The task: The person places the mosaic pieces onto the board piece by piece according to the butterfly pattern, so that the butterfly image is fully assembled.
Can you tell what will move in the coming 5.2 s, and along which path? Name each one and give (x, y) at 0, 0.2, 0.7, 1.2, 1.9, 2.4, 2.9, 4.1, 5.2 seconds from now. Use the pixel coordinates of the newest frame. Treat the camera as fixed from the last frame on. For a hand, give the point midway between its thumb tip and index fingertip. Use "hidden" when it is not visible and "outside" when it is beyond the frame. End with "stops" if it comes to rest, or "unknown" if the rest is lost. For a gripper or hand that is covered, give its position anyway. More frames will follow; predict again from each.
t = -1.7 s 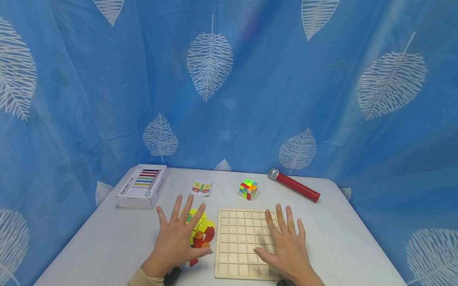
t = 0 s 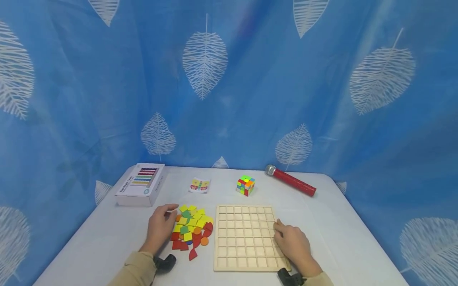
yellow mosaic tile: (192, 208) (192, 208) (193, 209) (193, 207) (206, 210) (221, 212) (223, 216) stops
yellow mosaic tile: (183, 208) (183, 208) (183, 208) (183, 208) (183, 208) (183, 208) (183, 208) (183, 209) (202, 205)
left hand: (178, 210) (187, 208) (194, 209) (194, 207) (209, 211) (222, 216) (224, 221) (184, 208) (201, 204)

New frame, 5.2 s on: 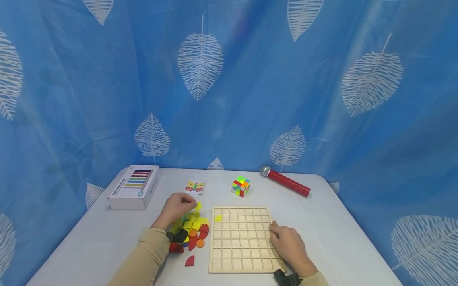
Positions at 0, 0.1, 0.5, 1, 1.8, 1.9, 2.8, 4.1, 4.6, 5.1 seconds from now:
yellow mosaic tile: (198, 207) (204, 207) (223, 214) (226, 216) stops
yellow mosaic tile: hidden hidden hidden hidden hidden hidden (178, 221) (178, 221) (195, 214) (217, 214)
left hand: (197, 205) (203, 207) (222, 212) (225, 215) (216, 209) (205, 206) (173, 226) (180, 221) (192, 214) (218, 211)

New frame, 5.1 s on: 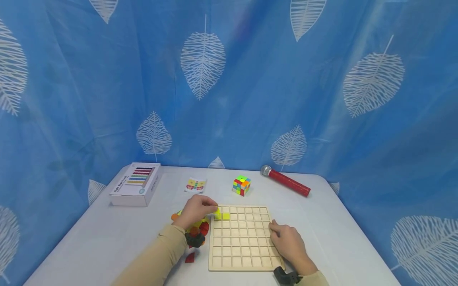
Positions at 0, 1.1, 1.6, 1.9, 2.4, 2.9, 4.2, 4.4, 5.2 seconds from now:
yellow mosaic tile: (218, 212) (234, 217) stops
orange round mosaic piece: (174, 217) (174, 217) (174, 217) (174, 217) (174, 217) (175, 217) (175, 214) (182, 213) (233, 214)
left hand: (218, 209) (234, 215) (234, 216) (226, 211) (173, 212) (174, 218) (175, 214) (183, 211) (234, 214)

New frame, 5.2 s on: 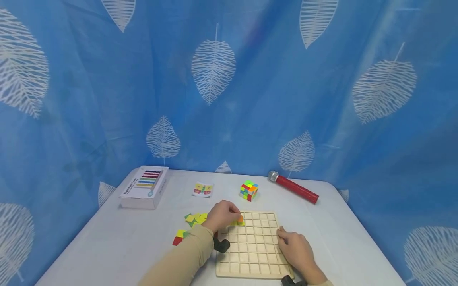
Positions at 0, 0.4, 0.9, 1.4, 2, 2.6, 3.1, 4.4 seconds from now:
orange round mosaic piece: (240, 218) (248, 220) (250, 222) stops
yellow mosaic tile: (204, 216) (204, 216) (204, 216) (204, 216) (204, 216) (204, 216) (205, 215) (222, 214)
left hand: (242, 218) (249, 219) (251, 221) (252, 222) (200, 210) (204, 216) (206, 218) (222, 211)

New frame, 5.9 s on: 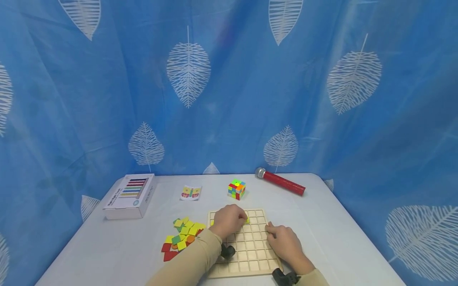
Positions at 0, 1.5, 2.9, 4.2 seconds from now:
left hand: (247, 221) (211, 209) (176, 225) (177, 218)

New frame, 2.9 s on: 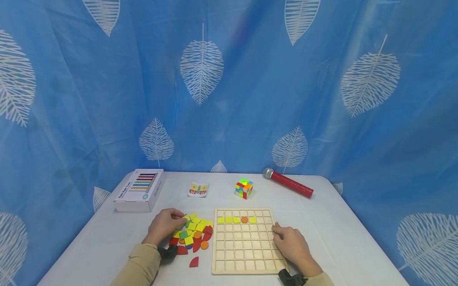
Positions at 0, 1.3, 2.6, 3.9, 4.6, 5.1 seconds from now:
yellow mosaic tile: (186, 218) (187, 215) (260, 215) (261, 219) stops
left hand: (185, 221) (186, 214) (260, 213) (255, 211) (192, 215) (193, 217)

